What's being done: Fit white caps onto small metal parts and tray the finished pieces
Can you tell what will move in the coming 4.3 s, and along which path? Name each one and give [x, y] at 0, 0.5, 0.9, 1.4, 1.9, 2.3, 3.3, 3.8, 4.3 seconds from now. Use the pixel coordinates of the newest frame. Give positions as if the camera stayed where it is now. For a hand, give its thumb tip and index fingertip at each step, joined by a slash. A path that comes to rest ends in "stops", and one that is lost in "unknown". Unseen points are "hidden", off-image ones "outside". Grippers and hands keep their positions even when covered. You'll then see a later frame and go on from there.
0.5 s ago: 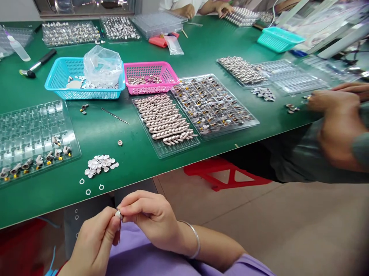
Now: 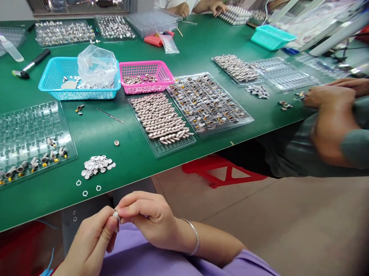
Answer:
small metal part with white cap: [116, 215] [116, 217] [116, 218] [117, 221] [116, 221] [116, 222] [117, 222] [117, 224] [120, 229]
left hand: [118, 218]/[111, 246] [116, 220]/[112, 247] [115, 222]/[113, 248] [115, 227]/[117, 246] [115, 224]/[110, 252] [117, 226]/[114, 253] [119, 227]/[117, 251] [117, 229]/[113, 255] [121, 231]/[115, 263]
right hand: [123, 217]/[119, 223] [123, 218]/[119, 224] [124, 217]/[120, 227] [121, 220]/[122, 229] [122, 220]/[119, 229] [123, 222]/[120, 229] [130, 220]/[120, 229] [125, 224]/[121, 233] [123, 231]/[128, 235]

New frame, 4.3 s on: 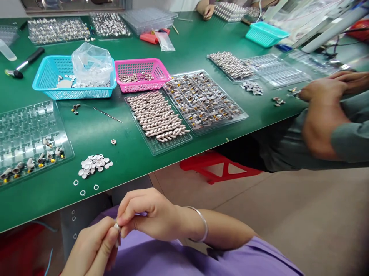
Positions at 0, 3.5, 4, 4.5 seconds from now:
small metal part with white cap: [118, 227] [37, 167] hidden hidden
small metal part with yellow tab: [47, 143] [47, 143] [40, 148] [100, 172]
left hand: [119, 229]/[113, 261] [36, 177]/[38, 172] [29, 139]/[37, 152] [83, 173]/[89, 172]

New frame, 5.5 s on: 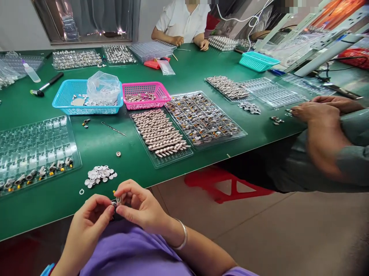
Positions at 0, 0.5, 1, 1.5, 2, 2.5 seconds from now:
small metal part with yellow tab: [115, 202] [113, 200] [114, 198] [114, 191] [110, 194] [110, 191]
right hand: [117, 211]/[117, 198] [118, 206]/[108, 195] [116, 201]/[119, 202] [111, 193]/[117, 193] [112, 188]/[115, 193] [112, 187]/[115, 191]

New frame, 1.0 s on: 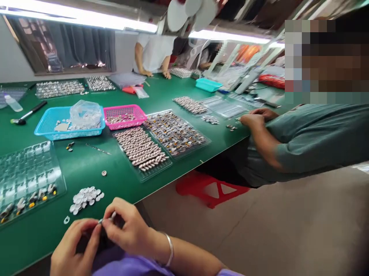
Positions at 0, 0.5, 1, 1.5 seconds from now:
small metal part with yellow tab: [102, 222] [101, 215] [98, 219] [97, 215]
left hand: [100, 229]/[98, 226] [98, 222]/[100, 221] [96, 221]/[98, 220] [94, 218]/[96, 218]
right hand: [104, 226]/[107, 226] [98, 217]/[104, 217] [98, 211]/[103, 217] [99, 210]/[102, 215]

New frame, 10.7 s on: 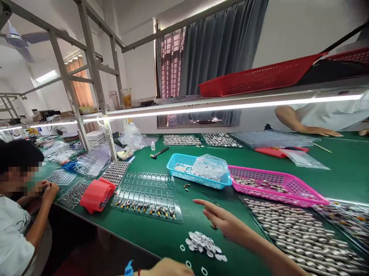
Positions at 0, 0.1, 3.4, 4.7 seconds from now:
left hand: outside [203, 258]/[201, 258] [208, 192]/[203, 194] [205, 195]/[206, 195]
right hand: [201, 208]/[193, 201] [197, 202]/[187, 197] [206, 190]/[202, 190] [209, 188]/[209, 197]

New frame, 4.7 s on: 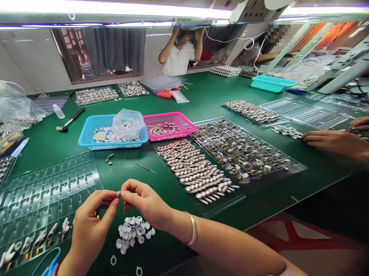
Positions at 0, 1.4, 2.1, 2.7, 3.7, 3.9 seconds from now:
small metal part with yellow tab: [121, 196] [115, 196] [120, 197] [119, 198] [138, 174] [135, 186]
left hand: [118, 203]/[119, 199] [116, 200]/[111, 198] [115, 200]/[117, 201] [116, 201]/[117, 204] outside outside
right hand: [119, 194]/[123, 197] [115, 194]/[118, 195] [118, 194]/[123, 200] [118, 196]/[123, 201] [136, 173]/[138, 175] [134, 183]/[136, 186]

